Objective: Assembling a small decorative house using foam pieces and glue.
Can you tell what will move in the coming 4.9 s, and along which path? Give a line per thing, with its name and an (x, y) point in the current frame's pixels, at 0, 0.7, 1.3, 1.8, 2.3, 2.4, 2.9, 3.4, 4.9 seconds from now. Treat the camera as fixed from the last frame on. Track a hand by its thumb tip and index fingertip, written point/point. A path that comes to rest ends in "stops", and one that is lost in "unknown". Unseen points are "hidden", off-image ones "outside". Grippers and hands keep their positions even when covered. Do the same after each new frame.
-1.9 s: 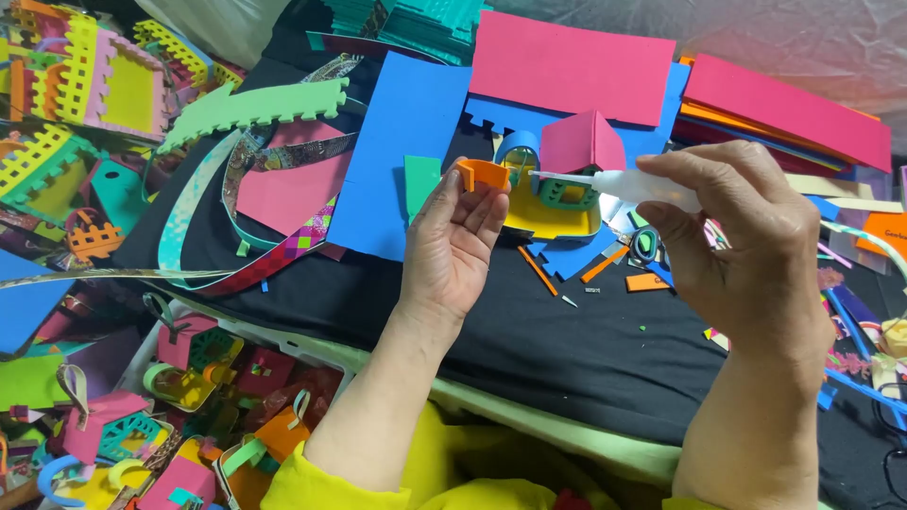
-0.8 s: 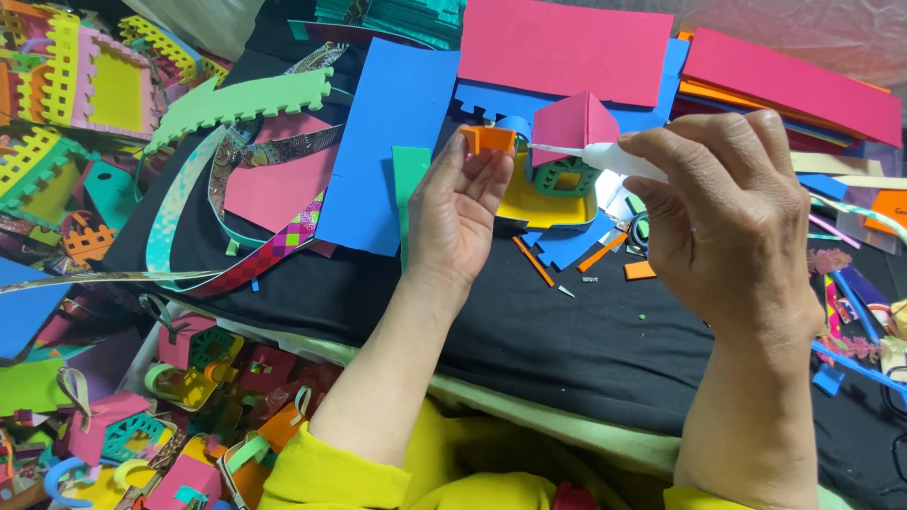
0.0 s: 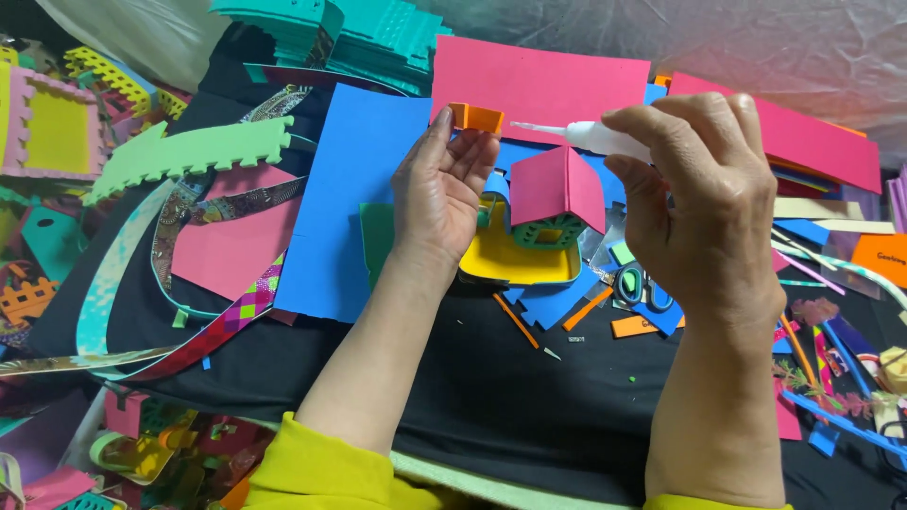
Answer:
small orange foam strip: (476, 119) (486, 118) (490, 120) stops

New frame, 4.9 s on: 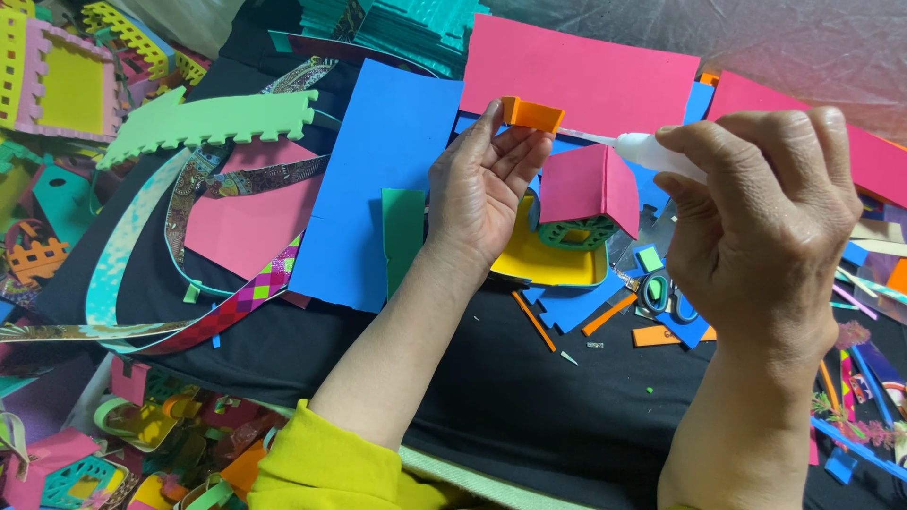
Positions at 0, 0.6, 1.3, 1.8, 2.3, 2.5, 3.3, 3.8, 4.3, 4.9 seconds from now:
small orange foam strip: (533, 115) (536, 119) (537, 119) (525, 115) (530, 117) (527, 116) (528, 116) (536, 117) (549, 125) (552, 125)
white glue bottle with thin nozzle: (660, 154) (654, 157) (669, 156) (698, 152) (671, 152) (685, 154) (680, 152) (681, 155) (659, 155) (656, 155)
left hand: (489, 112)/(508, 101) (503, 116)/(505, 102) (503, 118)/(505, 104) (490, 113)/(500, 105) (494, 113)/(508, 109) (492, 112)/(508, 107) (491, 113)/(509, 108) (490, 112)/(510, 107) (505, 117)/(519, 111) (507, 118)/(522, 111)
right hand: (660, 142)/(671, 132) (647, 150)/(662, 137) (661, 154)/(679, 131) (689, 151)/(716, 126) (667, 148)/(690, 124) (688, 150)/(708, 126) (677, 155)/(695, 123) (681, 162)/(698, 128) (653, 161)/(672, 126) (653, 162)/(670, 127)

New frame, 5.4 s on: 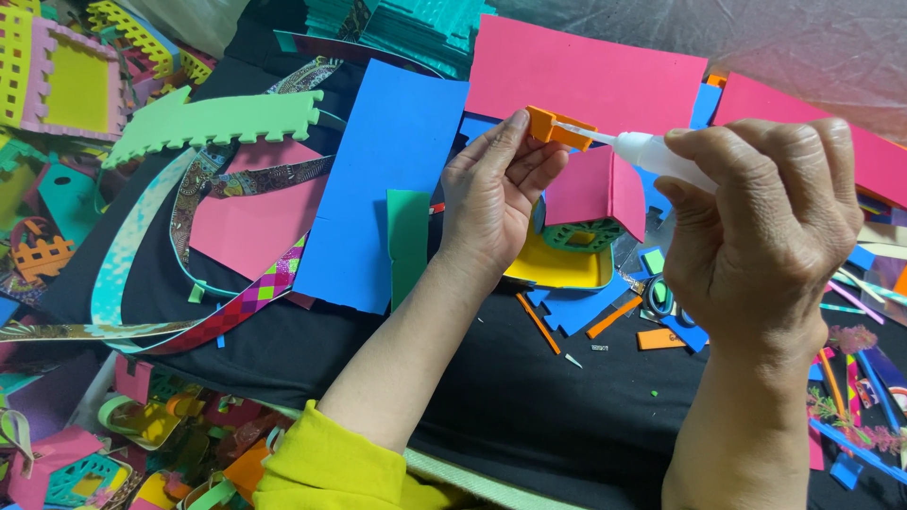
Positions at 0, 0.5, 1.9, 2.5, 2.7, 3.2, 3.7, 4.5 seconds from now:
small orange foam strip: (560, 129) (557, 125) (552, 127) (548, 125) (549, 125) (556, 128) (585, 146) (609, 201)
white glue bottle with thin nozzle: (665, 159) (661, 164) hidden (798, 137) (763, 158) (724, 175) (714, 185) (714, 185)
left hand: (517, 121)/(529, 112) (513, 118)/(528, 113) (510, 120)/(525, 112) (507, 116)/(521, 111) (508, 117)/(522, 111) (514, 121)/(524, 110) (560, 147)/(548, 115) (599, 204)/(608, 172)
right hand: (661, 163)/(682, 133) (658, 173)/(676, 137) outside (777, 148)/(817, 116) (731, 167)/(771, 143) (715, 183)/(750, 158) (787, 133)/(814, 130) (616, 205)/(615, 176)

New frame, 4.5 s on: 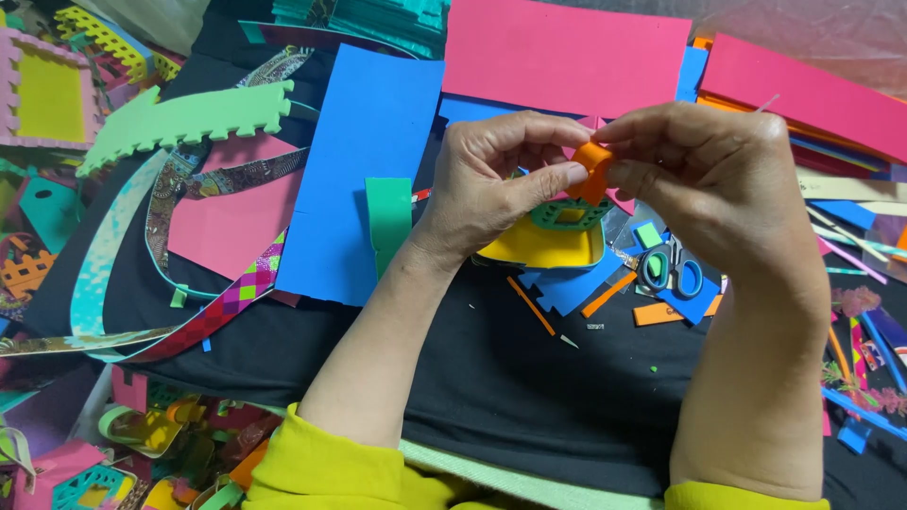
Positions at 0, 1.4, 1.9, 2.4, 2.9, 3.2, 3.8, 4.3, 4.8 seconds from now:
small orange foam strip: (592, 169) (550, 239) (543, 247) stops
left hand: (582, 172)/(589, 137) (529, 238)/(546, 239) (522, 243)/(537, 246) (519, 243)/(530, 245) (517, 244)/(524, 248) (517, 249)/(517, 251) (514, 250)/(513, 256) (517, 249)/(514, 251) (511, 253)/(510, 263)
right hand: (600, 172)/(597, 142) (567, 244)/(563, 234) (565, 251)/(558, 238) (571, 252)/(556, 239) (572, 253)/(557, 243) (569, 253)/(556, 244) (564, 251)/(551, 248) (565, 248)/(554, 248) (556, 253)/(546, 249)

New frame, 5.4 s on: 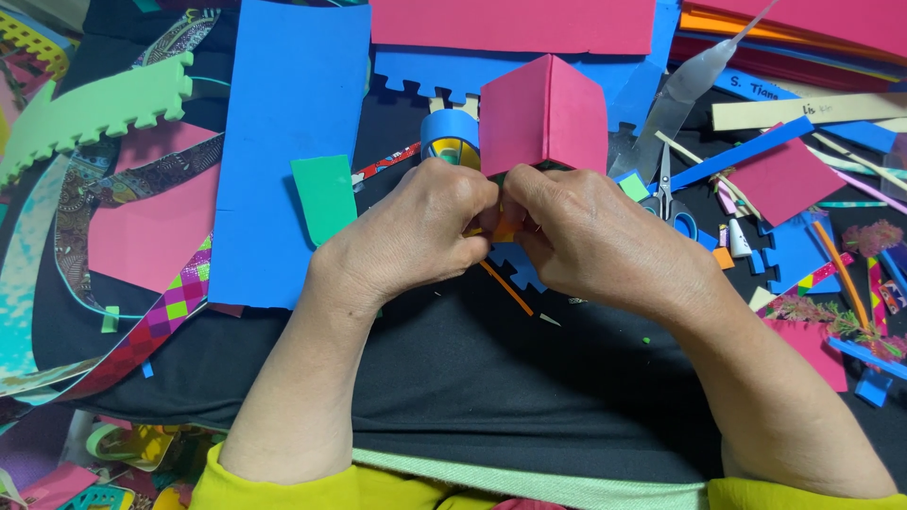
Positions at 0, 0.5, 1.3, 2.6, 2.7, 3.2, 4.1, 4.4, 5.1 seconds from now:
small orange foam strip: (505, 227) (503, 228) (486, 219) (500, 231) (501, 231) (488, 235) (492, 231) (493, 229) (500, 230)
left hand: (473, 235)/(474, 239) (475, 238)/(477, 244) (462, 228)/(472, 220) (468, 230)/(469, 241) (471, 228)/(474, 236) (485, 230)/(471, 232) (460, 234)/(460, 243) (464, 255)/(461, 241) (484, 244)/(467, 228)
right hand: (527, 224)/(513, 222) (528, 229)/(513, 226) (586, 216)/(558, 212) (529, 227)/(519, 222) (528, 226)/(519, 223) (514, 228)/(498, 225) (518, 240)/(479, 211) (582, 240)/(542, 211) (523, 238)/(511, 231)

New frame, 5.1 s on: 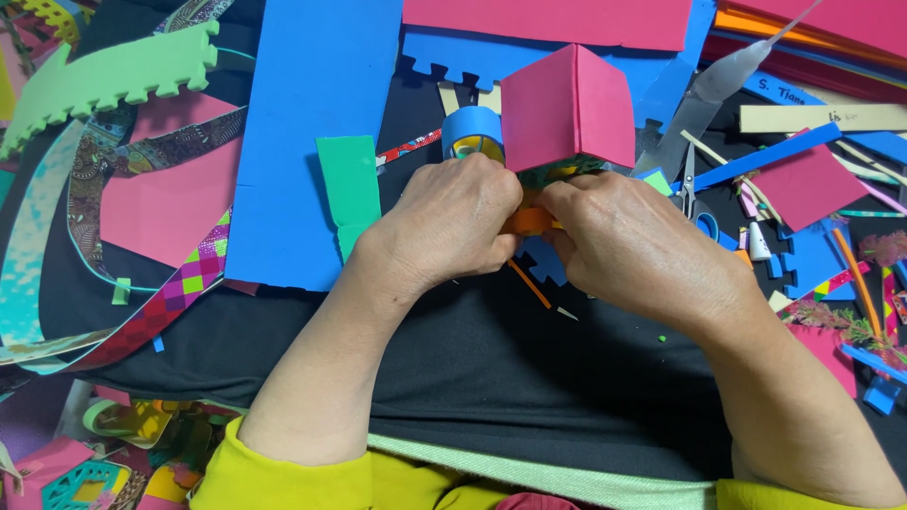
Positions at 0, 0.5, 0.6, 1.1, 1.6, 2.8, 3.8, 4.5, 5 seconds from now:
small orange foam strip: (530, 220) (529, 219) (528, 220) (534, 213) (523, 195) hidden (512, 190) (495, 192) (492, 190)
foam house with pink roof on yellow base: (551, 142) (553, 143) (552, 143) (556, 140) (547, 124) (535, 116) (534, 118) (529, 124) (527, 124)
left hand: (508, 235)/(491, 218) (505, 231)/(489, 221) (503, 231)/(487, 221) (505, 195)/(497, 197) (533, 191)/(512, 163) (497, 197)/(525, 201) (514, 198)/(535, 192) (495, 219)/(519, 174) (446, 217)/(499, 164)
right hand: (550, 230)/(537, 223) (553, 224)/(536, 232) (548, 223)/(530, 228) (608, 237)/(588, 200) (577, 209)/(572, 205) (556, 199)/(546, 201) (568, 227)/(544, 193) (715, 113)/(786, 55) (722, 79)/(749, 70)

